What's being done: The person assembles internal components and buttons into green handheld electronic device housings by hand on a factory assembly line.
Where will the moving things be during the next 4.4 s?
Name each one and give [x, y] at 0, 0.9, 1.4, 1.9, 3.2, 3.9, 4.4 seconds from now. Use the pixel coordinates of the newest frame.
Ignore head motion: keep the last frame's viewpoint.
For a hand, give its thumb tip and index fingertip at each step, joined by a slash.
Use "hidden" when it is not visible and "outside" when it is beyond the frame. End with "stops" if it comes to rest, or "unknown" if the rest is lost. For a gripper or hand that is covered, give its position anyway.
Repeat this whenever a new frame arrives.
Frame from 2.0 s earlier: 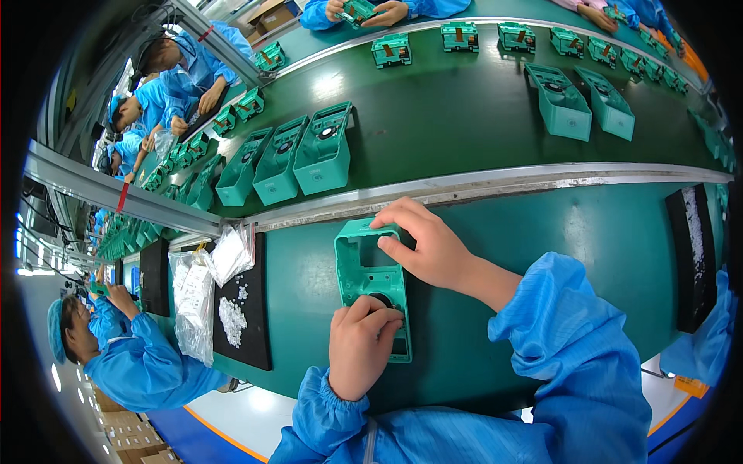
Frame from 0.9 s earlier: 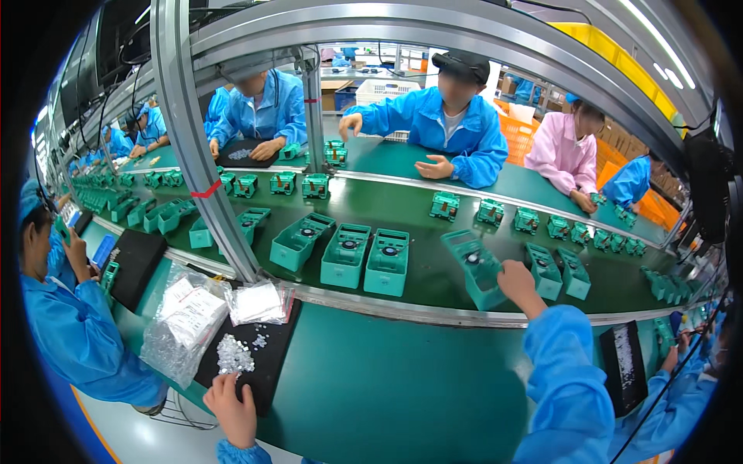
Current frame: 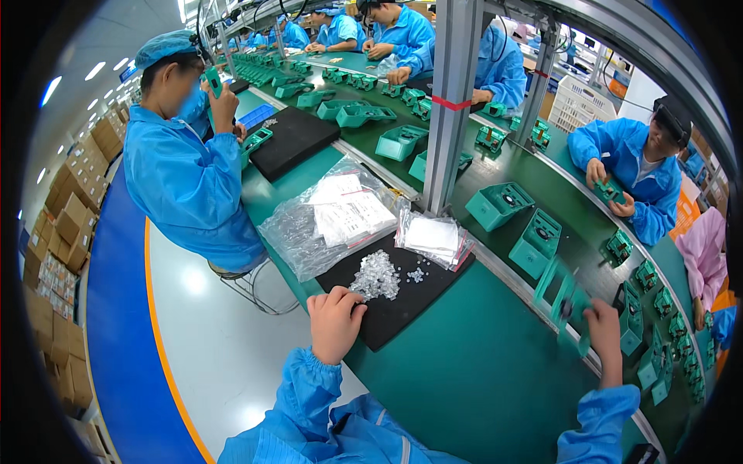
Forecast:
green device housing with speaker: [564, 305] [550, 376] [540, 384] [534, 388] [524, 384] [546, 369] [546, 369]
left hand: [363, 309]/[361, 302] [505, 421]/[508, 417] [496, 440]/[513, 426] [489, 450]/[508, 441] [401, 283]/[404, 276] [503, 405]/[507, 408] [514, 417]/[515, 413]
right hand: [586, 316]/[585, 311] [505, 424]/[515, 421] [546, 388]/[552, 386] [546, 381]/[553, 380] [541, 377]/[544, 349] [507, 413]/[516, 406] [510, 419]/[523, 415]

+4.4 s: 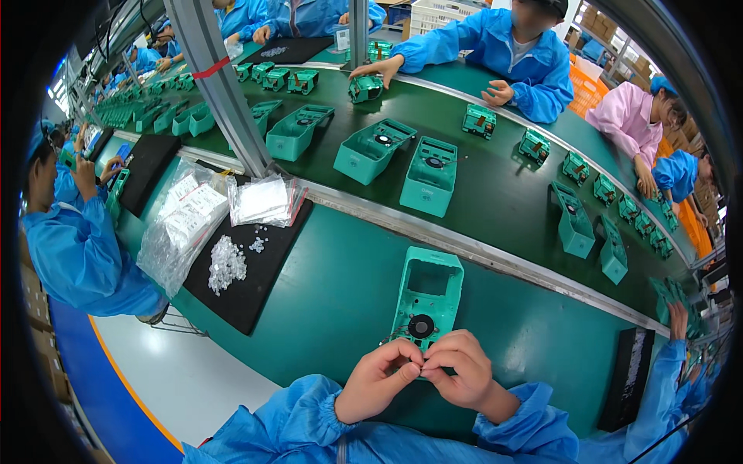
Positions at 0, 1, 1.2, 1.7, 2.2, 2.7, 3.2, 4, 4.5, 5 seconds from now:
green device housing with speaker: [425, 307] [425, 308] [425, 306] [425, 303] [428, 302] [431, 304] [432, 304] [423, 319] [566, 218] [548, 220]
green device housing with speaker: [430, 175] [430, 175] [430, 175] [430, 175] [430, 175] [430, 175] [430, 175] [430, 175] [430, 175] [478, 196]
left hand: [419, 368]/[421, 362] [413, 359]/[418, 357] [413, 350]/[420, 349] [406, 343]/[415, 342] [406, 342]/[415, 340] [408, 343]/[415, 338] [411, 340]/[416, 338] [235, 301]/[234, 291] [229, 292]/[225, 288] [225, 287]/[224, 288]
right hand: [416, 371]/[426, 364] [454, 257]/[460, 245] [441, 258]/[443, 246] [432, 255]/[434, 240] [431, 255]/[434, 241] [433, 256]/[436, 242] [434, 258]/[437, 244] [422, 270]/[410, 271] [577, 238]/[579, 236] [499, 204]/[509, 206]

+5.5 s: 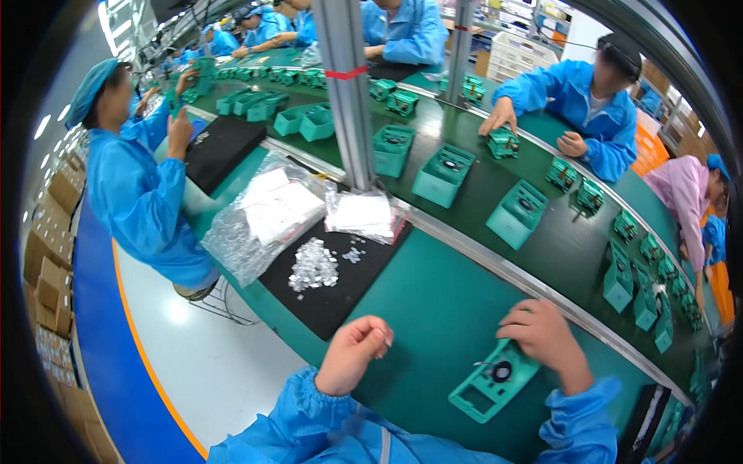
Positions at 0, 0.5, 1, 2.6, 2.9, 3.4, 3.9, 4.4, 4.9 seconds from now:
green device housing with speaker: [497, 377] [502, 350] [492, 357] [495, 357] [494, 358] [494, 357] [510, 346] [601, 265] [613, 275]
green device housing with speaker: [518, 213] [518, 213] [518, 213] [518, 213] [518, 213] [518, 213] [518, 213] [518, 213] [539, 243]
left hand: [380, 332]/[383, 337] [461, 381]/[463, 379] [463, 427]/[481, 413] [469, 430]/[489, 411] [468, 430]/[488, 411] [467, 430]/[490, 409] [440, 411]/[460, 399] [296, 289]/[294, 273] [305, 281]/[302, 279]
right hand: [520, 337]/[507, 333] [461, 390]/[470, 382] [511, 355]/[516, 356] [509, 356]/[513, 357] [509, 354]/[514, 357] [510, 347]/[516, 350] [530, 325]/[523, 319] [604, 260]/[609, 263] [565, 260]/[563, 258]

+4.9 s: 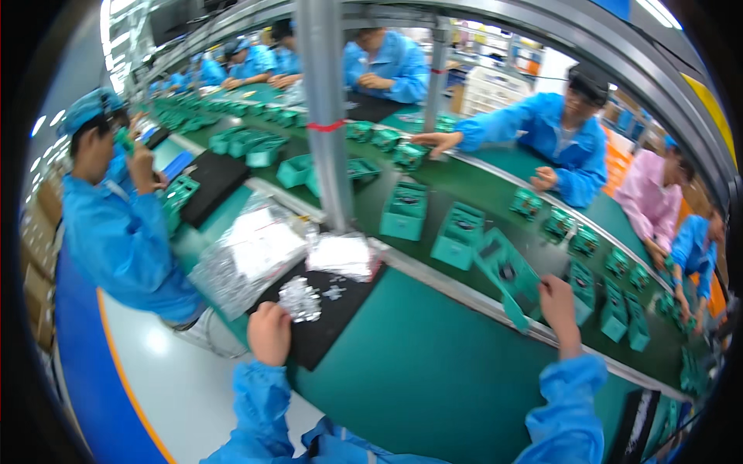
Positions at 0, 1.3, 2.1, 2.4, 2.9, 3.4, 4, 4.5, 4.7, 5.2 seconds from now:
green device housing with speaker: [509, 276] [483, 364] [473, 374] [472, 373] [472, 371] [533, 308] [554, 291] stops
green device housing with speaker: [459, 235] [459, 235] [459, 235] [459, 235] [459, 235] [459, 235] [484, 251] [487, 375] [473, 390] [474, 373]
left hand: [287, 319]/[284, 317] [431, 391]/[440, 390] [444, 444]/[462, 431] [444, 444]/[462, 431] [444, 441]/[461, 430] [325, 356]/[330, 344] [297, 332]/[294, 325] [286, 340]/[282, 333] [288, 332]/[285, 329] [327, 349]/[329, 346]
right hand: [538, 289]/[536, 287] [441, 395]/[445, 392] [487, 370]/[492, 374] [488, 369]/[493, 371] [491, 359]/[486, 352] [553, 318]/[553, 311] [509, 259]/[517, 263] [517, 332]/[508, 333] [502, 348]/[488, 348] [467, 391]/[460, 381]

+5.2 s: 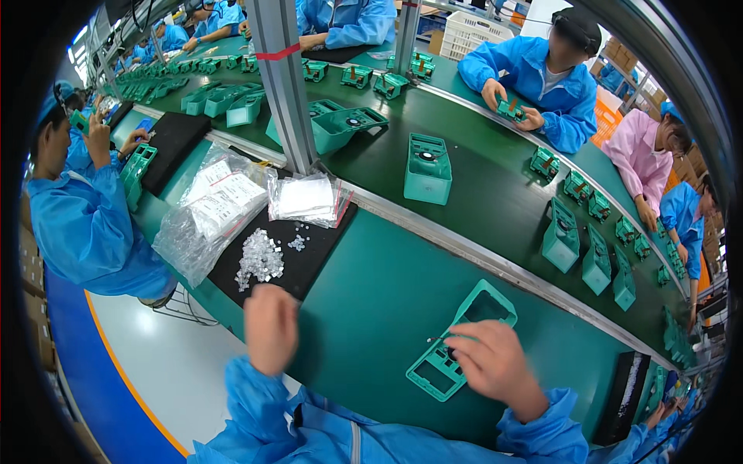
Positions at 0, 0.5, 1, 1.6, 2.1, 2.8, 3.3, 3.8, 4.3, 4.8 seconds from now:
left hand: [295, 311]/[296, 308] [430, 376]/[431, 370] [434, 373]/[432, 369] [428, 407]/[452, 390] [431, 406]/[454, 390] [429, 404]/[454, 386] stops
right hand: [455, 356]/[447, 344] [438, 380]/[446, 373] [439, 376]/[447, 372] [486, 332]/[491, 332] [485, 327]/[488, 328] [484, 322]/[483, 312] [477, 325]/[476, 319] [479, 325]/[481, 321] [480, 326]/[484, 324] [480, 313]/[474, 284]

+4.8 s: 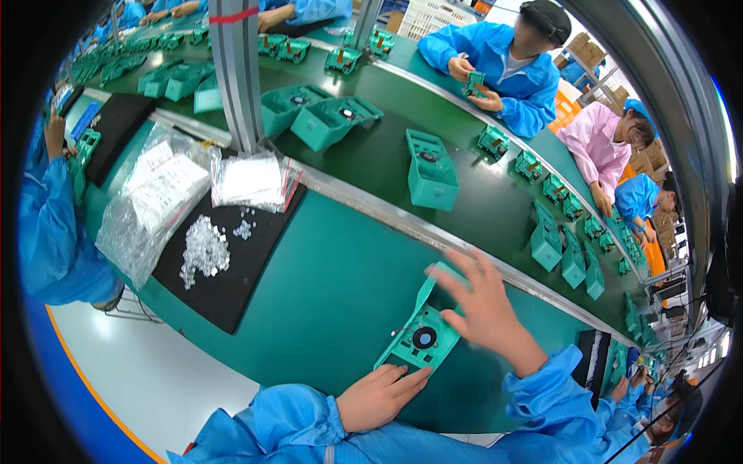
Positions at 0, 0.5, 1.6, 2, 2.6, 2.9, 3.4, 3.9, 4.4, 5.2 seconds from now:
green device housing with speaker: [426, 329] [491, 231] [526, 222] stops
green device housing with speaker: [432, 169] [432, 169] [428, 321] [426, 308] stops
left hand: [399, 399]/[423, 381] [258, 329]/[262, 310] [194, 288]/[191, 285] [304, 329]/[308, 331] [399, 380]/[402, 362] [406, 395]/[421, 378] stops
right hand: [449, 305]/[443, 275] [512, 240]/[507, 235] [447, 268]/[433, 273] [394, 332]/[387, 321] [411, 351]/[419, 348] [440, 305]/[447, 303] [432, 301]/[441, 302] stops

